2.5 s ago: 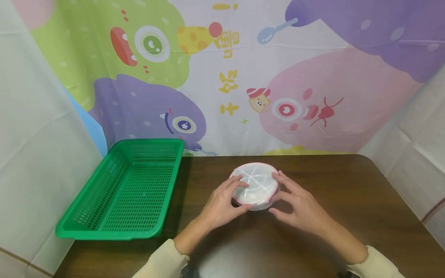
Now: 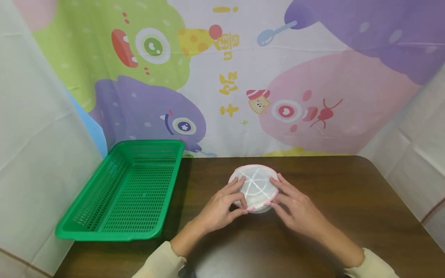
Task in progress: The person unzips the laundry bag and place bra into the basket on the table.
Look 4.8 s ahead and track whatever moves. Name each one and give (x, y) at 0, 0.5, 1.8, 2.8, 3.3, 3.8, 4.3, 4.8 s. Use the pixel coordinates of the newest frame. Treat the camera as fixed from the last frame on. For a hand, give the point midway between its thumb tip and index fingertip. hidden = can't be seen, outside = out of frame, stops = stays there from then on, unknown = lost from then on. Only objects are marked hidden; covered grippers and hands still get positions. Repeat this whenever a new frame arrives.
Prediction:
right hand: (269, 203) (266, 205) (266, 206) (258, 206) stops

